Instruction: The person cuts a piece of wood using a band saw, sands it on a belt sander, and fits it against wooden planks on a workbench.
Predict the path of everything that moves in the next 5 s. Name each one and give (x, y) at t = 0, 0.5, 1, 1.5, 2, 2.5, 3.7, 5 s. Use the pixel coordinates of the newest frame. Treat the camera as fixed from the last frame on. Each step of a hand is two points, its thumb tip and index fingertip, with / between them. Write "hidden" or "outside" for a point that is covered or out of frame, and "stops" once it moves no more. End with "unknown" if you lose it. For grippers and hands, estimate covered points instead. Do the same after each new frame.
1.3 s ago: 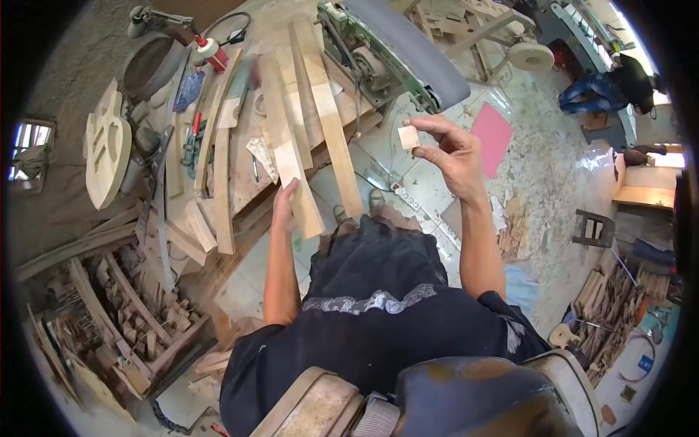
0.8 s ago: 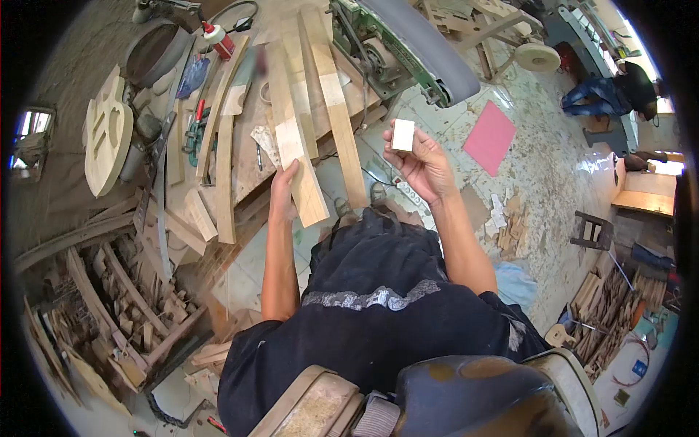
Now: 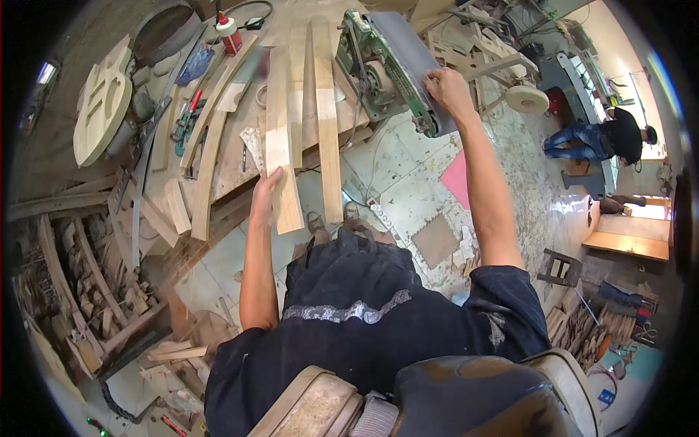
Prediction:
small pale wood block: (428, 79) (426, 82) (457, 106) (452, 245) (392, 212) (287, 187) (265, 192) (266, 191)
long wooden plank with a pale patch: (278, 128) (277, 131) (271, 144) (271, 139) (267, 134) (267, 137) (252, 140) (256, 138)
left hand: (277, 168)/(284, 167) (277, 170)/(284, 166) (270, 175)/(276, 174) (269, 175)/(274, 172) (251, 170)/(271, 168) (264, 179)/(271, 171) (256, 196)/(259, 181) (260, 191)/(262, 180)
right hand: (429, 79)/(429, 75) (425, 82)/(428, 77) (460, 115)/(466, 100) (453, 248)/(459, 243) (393, 219)/(398, 205) (288, 187)/(292, 181) (264, 194)/(270, 187) (271, 194)/(273, 189)

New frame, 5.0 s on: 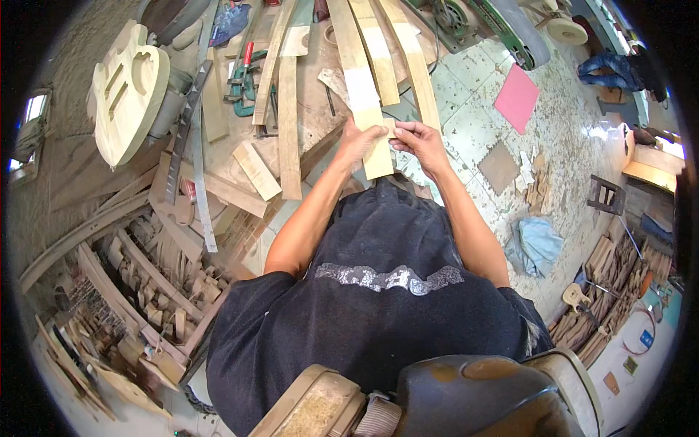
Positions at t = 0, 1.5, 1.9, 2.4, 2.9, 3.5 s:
small pale wood block: (389, 128) (369, 126) (374, 109) (368, 90) (367, 86) (340, 153)
long wooden plank with a pale patch: (357, 74) (341, 73) (328, 86) stops
short rectangular wood offcut: (257, 170) (257, 170) (257, 170) (257, 170) (250, 163) (283, 142)
left hand: (383, 129)/(377, 117) (361, 130)/(365, 117) (335, 130)/(326, 125) (323, 127)/(310, 124) (268, 170)/(248, 173) (298, 162)/(272, 152)
right hand: (398, 130)/(394, 126) (373, 131)/(375, 122) (375, 111)/(378, 106) (364, 85)/(366, 84) (366, 83)/(370, 86) (337, 153)/(345, 154)

